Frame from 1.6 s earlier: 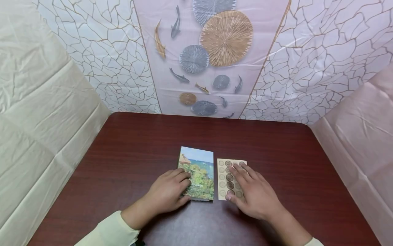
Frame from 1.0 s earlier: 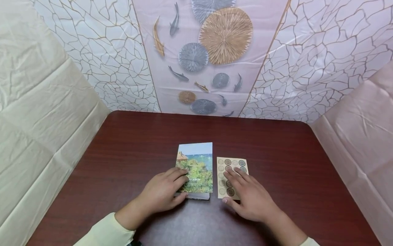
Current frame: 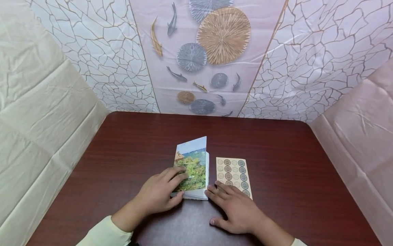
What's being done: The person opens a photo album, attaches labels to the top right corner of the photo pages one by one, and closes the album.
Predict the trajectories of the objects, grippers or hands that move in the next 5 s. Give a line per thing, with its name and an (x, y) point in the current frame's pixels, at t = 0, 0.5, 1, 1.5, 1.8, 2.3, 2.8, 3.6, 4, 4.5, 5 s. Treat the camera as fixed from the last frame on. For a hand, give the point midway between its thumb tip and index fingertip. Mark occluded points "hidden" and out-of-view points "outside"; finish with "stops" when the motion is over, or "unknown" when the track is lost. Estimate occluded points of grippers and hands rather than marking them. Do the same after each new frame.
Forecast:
photo album with landscape cover: (192, 170) (190, 172) (181, 170) (174, 171) (170, 171) (168, 172) stops
left hand: (190, 182) (179, 176) (156, 169) (137, 170) (132, 170) (158, 175) (159, 172) (170, 181) (184, 194) (185, 193) (188, 192)

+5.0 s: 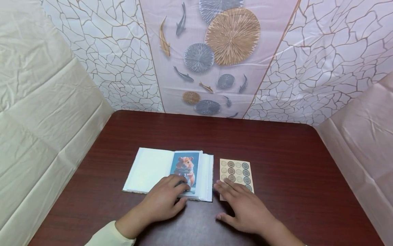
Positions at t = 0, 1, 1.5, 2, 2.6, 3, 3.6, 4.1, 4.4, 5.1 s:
sheet of round stickers: (236, 179) (237, 181) (237, 182) (237, 183) (236, 184) (236, 185) (236, 186) (236, 186) (237, 188) (237, 184)
left hand: (192, 193) (212, 203) (217, 210) (220, 210) (219, 208) (220, 204) (223, 191) (227, 186) (231, 193) (233, 197)
right hand: (220, 198) (236, 193) (236, 194) (236, 194) (242, 192) (241, 192) (242, 192) (240, 193) (240, 192) (237, 197)

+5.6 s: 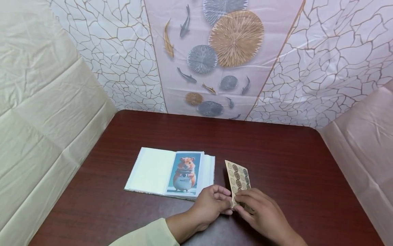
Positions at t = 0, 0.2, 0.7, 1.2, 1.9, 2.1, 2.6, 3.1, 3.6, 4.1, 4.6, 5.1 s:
round beige sticker: hidden hidden (236, 204) (238, 201) (239, 199) (238, 199) (239, 198) (240, 198) (241, 198) (241, 196) (239, 192) (237, 187)
left hand: (236, 198) (236, 198) (237, 199) (237, 200) (236, 198) (235, 198) (232, 197) (230, 199) (210, 188) (197, 186) (194, 187) (194, 192)
right hand: (237, 201) (238, 201) (240, 201) (242, 199) (244, 199) (243, 198) (244, 199) (245, 200) (246, 198) (246, 196) (244, 193) (242, 188)

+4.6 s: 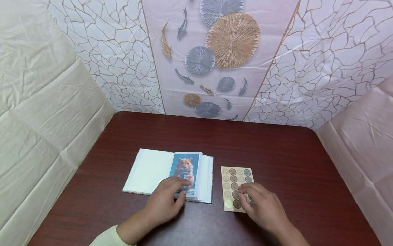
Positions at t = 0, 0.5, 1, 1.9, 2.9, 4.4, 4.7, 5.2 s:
round beige sticker: (237, 191) (235, 187) (233, 184) (227, 179) (217, 171) (209, 164) (207, 162) (206, 161)
left hand: (193, 187) (192, 192) (193, 197) (190, 194) (191, 195) unknown
right hand: (242, 193) (240, 188) (238, 184) (233, 179) (224, 171) (214, 164) (213, 163) (212, 161)

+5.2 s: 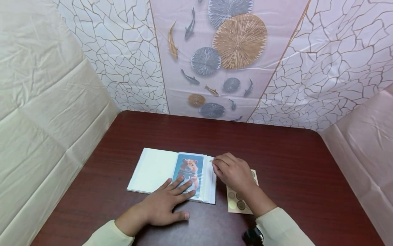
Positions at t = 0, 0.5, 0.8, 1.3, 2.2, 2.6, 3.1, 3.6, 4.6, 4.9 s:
round beige sticker: (211, 161) (209, 160) (208, 160) (206, 159) (203, 159) stops
right hand: (217, 162) (215, 161) (213, 160) (210, 160) (208, 158) (207, 158) (206, 157) (205, 157) stops

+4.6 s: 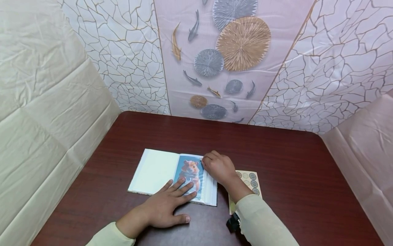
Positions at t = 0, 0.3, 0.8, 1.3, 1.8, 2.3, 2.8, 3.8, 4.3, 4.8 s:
right hand: (206, 159) (207, 161) (204, 166) (205, 171) (213, 172) (217, 181) (215, 191) (212, 200) stops

